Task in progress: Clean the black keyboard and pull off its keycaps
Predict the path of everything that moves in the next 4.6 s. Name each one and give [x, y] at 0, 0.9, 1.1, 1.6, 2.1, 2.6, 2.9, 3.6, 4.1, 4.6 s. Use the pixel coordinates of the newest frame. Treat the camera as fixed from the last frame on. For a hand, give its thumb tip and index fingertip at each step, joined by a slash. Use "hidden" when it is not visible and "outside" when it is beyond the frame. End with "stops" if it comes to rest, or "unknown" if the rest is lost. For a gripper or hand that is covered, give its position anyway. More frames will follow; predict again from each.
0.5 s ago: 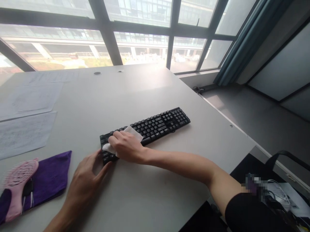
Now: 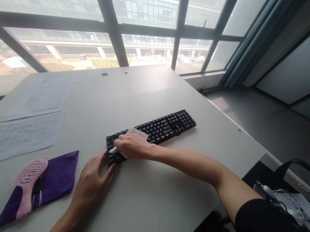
white cleaning wipe: [133, 136] [131, 137] [130, 136] [137, 130] [129, 144] [135, 135] [131, 144] [119, 140] [128, 144] [133, 139]
right hand: [117, 149]/[121, 148] [108, 145]/[113, 145] [108, 143]/[113, 144] [119, 134]/[121, 135] [110, 155]/[110, 156] [117, 145]/[119, 147] [113, 157]/[112, 158] [117, 136]/[118, 139] [130, 132]/[129, 136] [140, 147]/[132, 142]

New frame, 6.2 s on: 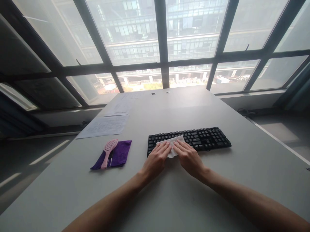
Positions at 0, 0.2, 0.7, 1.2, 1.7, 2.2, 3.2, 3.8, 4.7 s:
left hand: [163, 155]/[173, 146] [164, 155]/[173, 147] [173, 160]/[174, 147] [167, 156]/[172, 150] [167, 155]/[170, 154] [166, 154]/[170, 153] [167, 155]/[171, 155] [167, 154]/[169, 157] [168, 155]/[170, 154]
right hand: [180, 152]/[171, 147] [180, 153]/[171, 147] [174, 159]/[170, 146] [171, 162]/[167, 150] [172, 154]/[171, 155] [175, 153]/[175, 157] [174, 154]/[173, 157] [174, 154]/[174, 157] [176, 153]/[176, 155]

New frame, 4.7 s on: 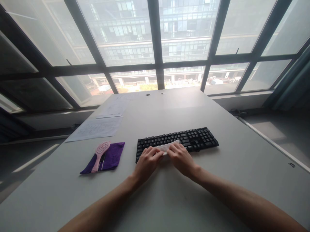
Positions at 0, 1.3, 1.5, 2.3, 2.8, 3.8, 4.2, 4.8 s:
white cleaning wipe: [166, 148] [166, 149] [166, 149] [165, 149] [164, 149] [161, 152] [162, 153] [164, 153]
left hand: [161, 156]/[163, 156] [158, 156]/[160, 158] [160, 156]/[163, 155] [162, 156]/[164, 155] [161, 155]/[161, 156] [157, 156]/[157, 159] [158, 156]/[158, 160] [160, 156]/[162, 159]

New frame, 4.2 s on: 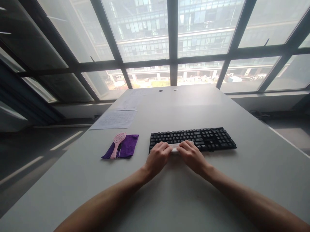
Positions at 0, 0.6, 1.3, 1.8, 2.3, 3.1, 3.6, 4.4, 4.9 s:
white cleaning wipe: [174, 148] [176, 148] [179, 148] [197, 146] [188, 147] [166, 148] [201, 145] [170, 147] [158, 148]
left hand: [170, 150]/[170, 154] [172, 151]/[174, 153] [176, 150]/[178, 151] [192, 148]/[193, 149] [184, 148]/[186, 148] [162, 149]/[167, 147] [197, 148]/[200, 147] [165, 150]/[170, 146] [153, 151]/[158, 146]
right hand: [180, 151]/[179, 154] [182, 151]/[181, 154] [185, 149]/[185, 152] [202, 147]/[201, 150] [192, 148]/[190, 149] [171, 149]/[170, 150] [206, 147]/[201, 147] [175, 150]/[171, 148] [162, 151]/[159, 149]

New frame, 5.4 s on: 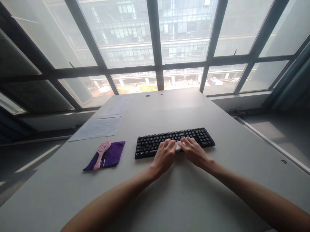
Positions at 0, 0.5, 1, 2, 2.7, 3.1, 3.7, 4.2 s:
white cleaning wipe: [178, 146] [194, 144] [195, 144] [199, 143] [205, 142] [200, 138] [202, 132] [200, 140]
left hand: [174, 149]/[178, 145] [191, 146]/[194, 143] stops
right hand: [184, 147]/[178, 145] [199, 145]/[194, 142] [197, 146]/[194, 148] [206, 142]/[202, 143] [213, 141]/[208, 141] [207, 140]/[199, 137] [208, 131]/[203, 129] [208, 139]/[201, 139]

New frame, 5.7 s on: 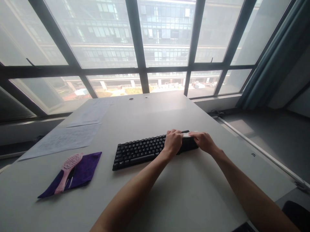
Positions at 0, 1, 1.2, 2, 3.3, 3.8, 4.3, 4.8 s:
white cleaning wipe: [186, 135] [183, 132] [178, 135] [180, 134] [184, 138] [185, 133] [188, 141] [187, 135]
left hand: [182, 137]/[184, 139] [176, 135]/[181, 132] [171, 137]/[175, 138] [175, 137]/[179, 134] [179, 142]/[182, 138] [179, 139]/[184, 134] [181, 143]/[191, 143] [180, 140]/[186, 136]
right hand: [194, 137]/[187, 135] [192, 135]/[186, 133] [187, 137]/[181, 136] [184, 136]/[178, 134] [187, 140]/[181, 139] [192, 136]/[184, 133] [194, 143]/[187, 142] [195, 135]/[187, 132]

